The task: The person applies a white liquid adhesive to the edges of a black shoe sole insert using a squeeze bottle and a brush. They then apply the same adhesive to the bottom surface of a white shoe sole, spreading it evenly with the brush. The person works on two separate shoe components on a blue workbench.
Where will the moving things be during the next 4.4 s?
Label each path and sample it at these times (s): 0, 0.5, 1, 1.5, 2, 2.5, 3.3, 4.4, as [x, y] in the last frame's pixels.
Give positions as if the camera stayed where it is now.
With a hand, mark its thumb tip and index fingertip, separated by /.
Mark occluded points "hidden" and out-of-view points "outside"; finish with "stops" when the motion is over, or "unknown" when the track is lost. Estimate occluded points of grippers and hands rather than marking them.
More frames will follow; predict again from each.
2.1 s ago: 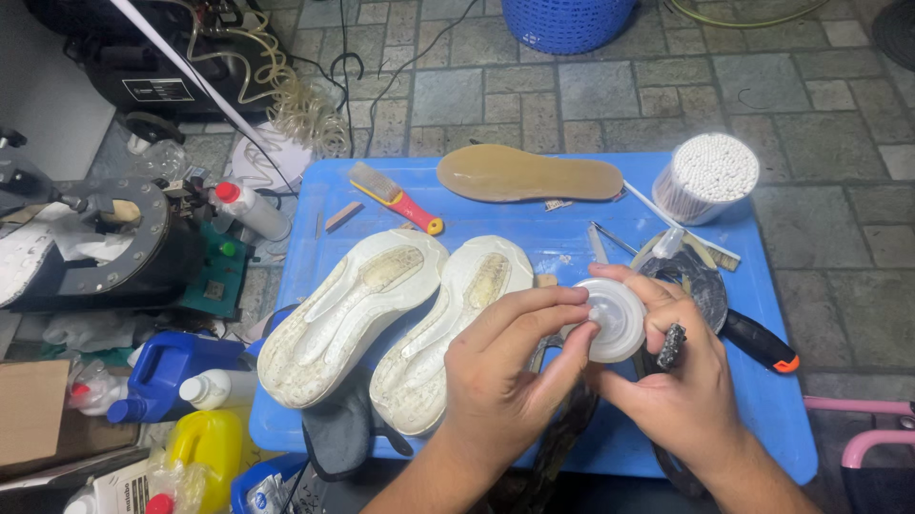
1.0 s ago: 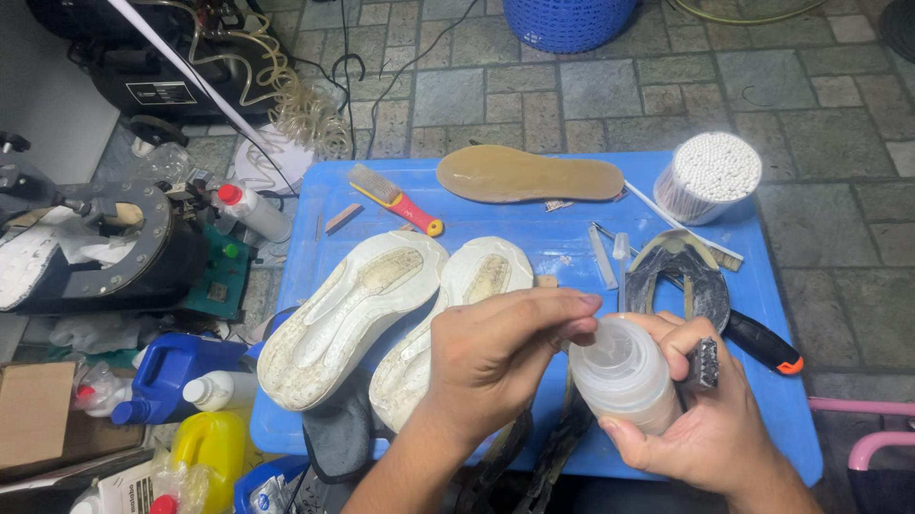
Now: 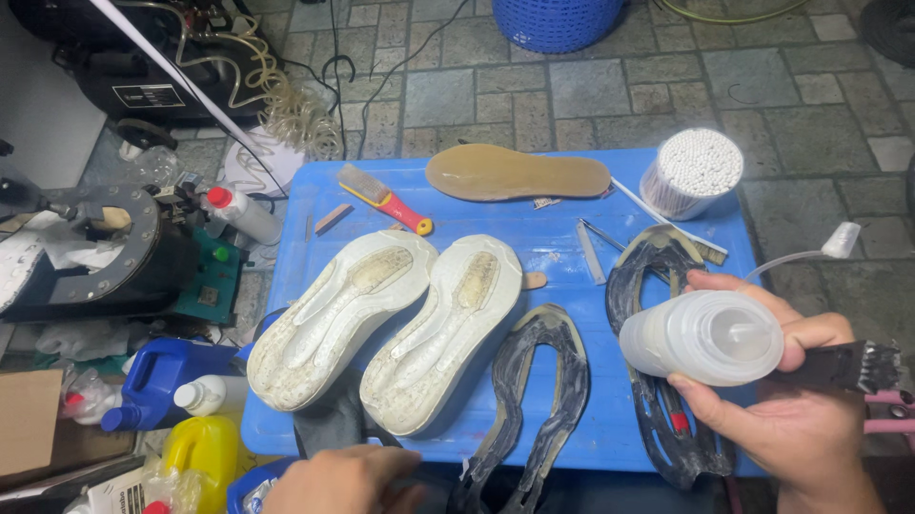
translucent glue squeeze bottle: [701, 338] [619, 360] [561, 313] [609, 376] [498, 323] [485, 308] stops
black glue brush: [836, 368] [732, 376] [725, 324] [815, 386] [761, 337] [723, 335] [714, 339] [709, 335]
left hand: [430, 496]/[419, 453] [658, 413]/[624, 314] [608, 408]/[547, 260] [628, 449]/[599, 321] [532, 335]/[547, 280] [529, 317]/[542, 279] [529, 311]/[549, 264] [521, 318]/[554, 260]
right hand: [670, 380]/[772, 333] [641, 433]/[705, 380] [740, 360]/[753, 337] [838, 364]/[810, 349] [741, 354]/[757, 322] [720, 326]/[721, 343] [711, 346]/[725, 324] [700, 343]/[712, 314]

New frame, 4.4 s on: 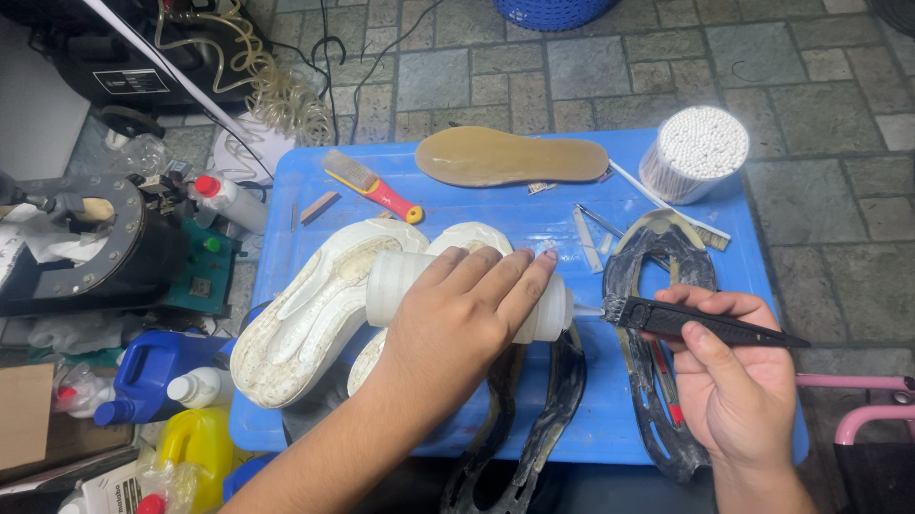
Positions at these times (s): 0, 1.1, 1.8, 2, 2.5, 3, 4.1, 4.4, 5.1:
translucent glue squeeze bottle: [470, 296] [477, 293] [560, 155] [572, 158] [558, 180] stops
black glue brush: [703, 324] [703, 327] [715, 334] [719, 334] [724, 341] [727, 348] [718, 377] [716, 374] [724, 381]
black cut-out shoe sole: [526, 415] [526, 415] [526, 415] [526, 415] [526, 415] [555, 415] [552, 457] stops
left hand: [507, 311]/[541, 250] [514, 304]/[547, 244] [589, 223]/[560, 103] [611, 209]/[569, 114] [537, 280]/[525, 260] [574, 354]/[547, 301] [548, 393]/[540, 370] stops
right hand: [695, 332]/[706, 302] [698, 334]/[704, 308] [723, 342]/[728, 313] [725, 343]/[732, 314] [728, 348]/[733, 331] [736, 353]/[728, 342] [701, 390]/[712, 342] [698, 387]/[708, 339] [700, 395]/[715, 344]

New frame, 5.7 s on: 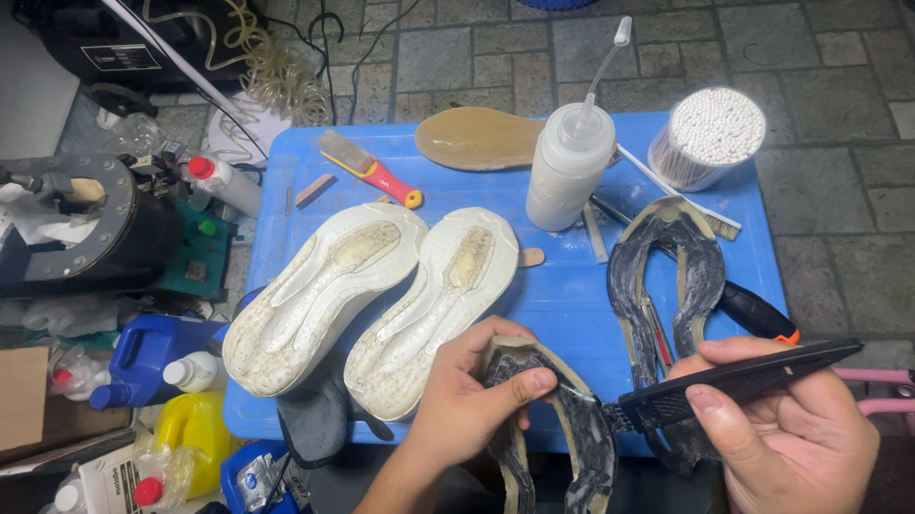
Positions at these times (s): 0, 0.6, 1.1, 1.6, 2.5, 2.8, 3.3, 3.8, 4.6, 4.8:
black glue brush: [732, 384] [736, 391] [731, 384] [744, 397] [735, 398] [746, 397] [741, 416] [743, 411] [778, 435] [762, 431]
black cut-out shoe sole: [550, 447] [550, 446] [548, 440] [545, 438] [547, 426] [559, 431] [556, 423] [562, 423] [569, 427] [574, 430]
left hand: [546, 377]/[539, 351] [537, 368]/[531, 346] [531, 360]/[523, 339] [523, 354]/[516, 332] [511, 339]/[503, 317] [509, 341]/[498, 321] [492, 334]/[482, 319] [497, 332]/[487, 317] [515, 337]/[506, 321] [517, 340]/[508, 323]
right hand: [703, 393]/[718, 343] [699, 400]/[721, 354] [692, 393]/[712, 343] [691, 397]/[722, 358] [683, 400]/[705, 366] [691, 399]/[716, 368] [689, 415]/[722, 374] [689, 404]/[717, 369] [713, 437]/[736, 377] [700, 424]/[722, 379]

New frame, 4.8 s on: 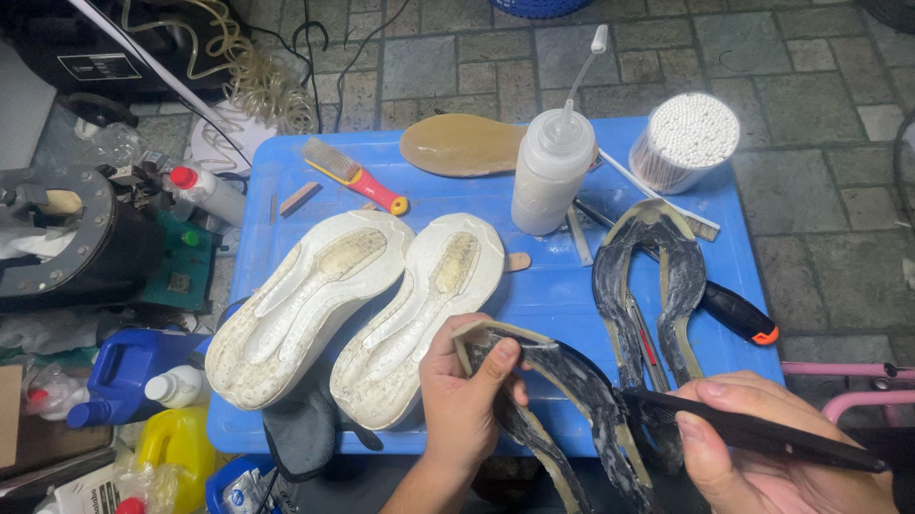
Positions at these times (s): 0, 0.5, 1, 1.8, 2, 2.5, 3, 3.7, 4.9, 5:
black glue brush: [748, 428] [736, 428] [768, 445] [761, 430] [752, 419] [761, 406] [750, 396] [732, 377] [748, 358] [750, 334]
black cut-out shoe sole: [566, 431] [565, 429] [560, 423] [568, 429] [570, 432] [560, 430] [557, 433] [553, 435] [552, 416] [551, 405]
left hand: [509, 343]/[499, 326] [512, 342]/[500, 325] [503, 337]/[492, 316] [522, 349]/[511, 328] [531, 355]/[522, 335] [521, 347]/[516, 328] [523, 351]/[517, 331] [534, 358]/[527, 339] [537, 326]/[536, 317] [557, 315]/[554, 312]
right hand: [689, 423]/[709, 378] [683, 406]/[711, 375] [708, 420]/[752, 382] [700, 416]/[725, 376] [687, 412]/[710, 365] [724, 420]/[740, 362] [697, 396]/[730, 353] [680, 380]/[693, 343] [740, 362]/[732, 347] [750, 337]/[742, 324]

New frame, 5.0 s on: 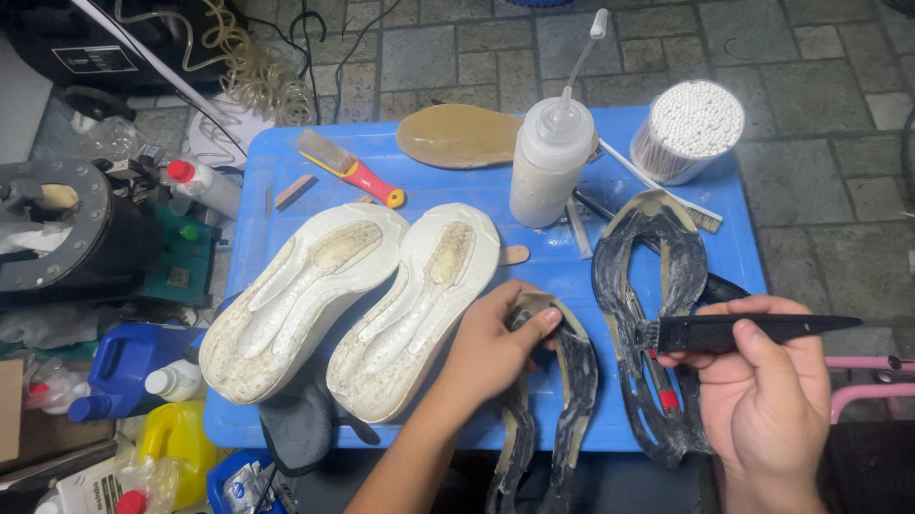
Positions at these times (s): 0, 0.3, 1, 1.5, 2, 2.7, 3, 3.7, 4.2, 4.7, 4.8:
translucent glue squeeze bottle: [550, 161] [550, 161] [546, 149] [492, 237] [497, 243] [498, 243] [498, 244] [519, 194] [539, 143] [549, 157] [549, 157]
black glue brush: [746, 330] [754, 317] [739, 302] [732, 298] [734, 299] [730, 297] [731, 299] [745, 311] [770, 320] [804, 331] [805, 334]
black cut-out shoe sole: [543, 403] [536, 385] [557, 392] stops
left hand: [552, 312]/[549, 309] [556, 280]/[537, 255] [565, 198]/[526, 112] [501, 245]/[546, 190] [507, 259]/[544, 215] [509, 259]/[544, 218] [509, 259]/[541, 220] [521, 217]/[540, 148] [572, 177]/[525, 109] [575, 302]/[568, 235] [640, 294]/[671, 249]
right hand: [747, 333]/[739, 320] [761, 318]/[748, 310] [753, 304]/[736, 295] [746, 299]/[724, 284] [743, 298]/[726, 292] [739, 298]/[721, 286] [738, 300]/[719, 288] [758, 313]/[740, 304] [784, 322]/[769, 312] [824, 332]/[802, 322] [826, 334]/[806, 326]

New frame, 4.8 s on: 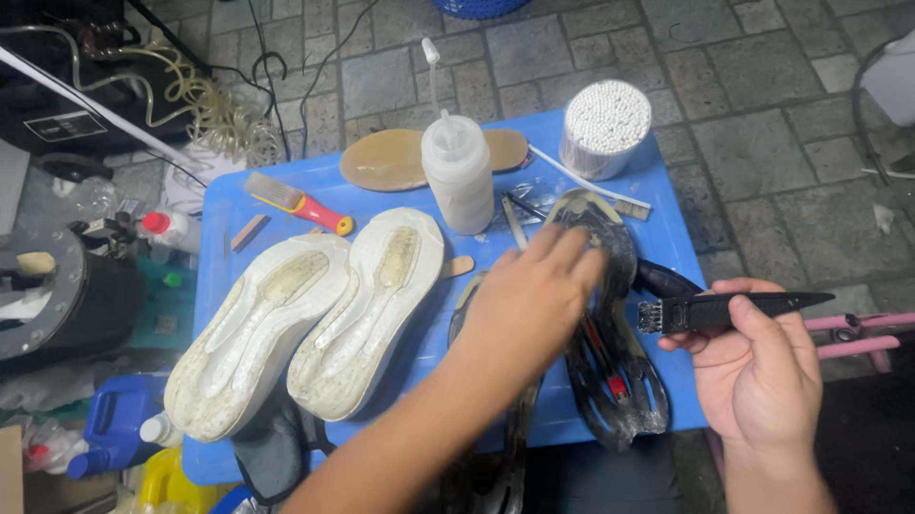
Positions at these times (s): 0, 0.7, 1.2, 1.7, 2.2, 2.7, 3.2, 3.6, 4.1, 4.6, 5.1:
black glue brush: [729, 310] [780, 340] [859, 379] [780, 355] [656, 342] [631, 337] [631, 349] [632, 352] [636, 351] [628, 351] [644, 356]
black cut-out shoe sole: [605, 320] [597, 320] [597, 297] [526, 268] [465, 370] [467, 368] [464, 368] [460, 365] [470, 368] stops
left hand: [571, 290]/[591, 244] [616, 312]/[614, 305] [614, 276]/[634, 271] [530, 258]/[525, 239] [497, 388]/[483, 364] [499, 391]/[488, 374] [495, 389]/[486, 377] [494, 386]/[487, 379] [500, 393]/[491, 383] stops
right hand: [748, 308]/[729, 302] [792, 337]/[769, 326] [905, 379]/[887, 366] [814, 350]/[775, 337] [661, 342]/[639, 319] [623, 339]/[609, 316] [610, 357]/[599, 332] [612, 358]/[601, 336] [610, 357]/[603, 337] [605, 357]/[598, 340] [619, 360]/[614, 342]

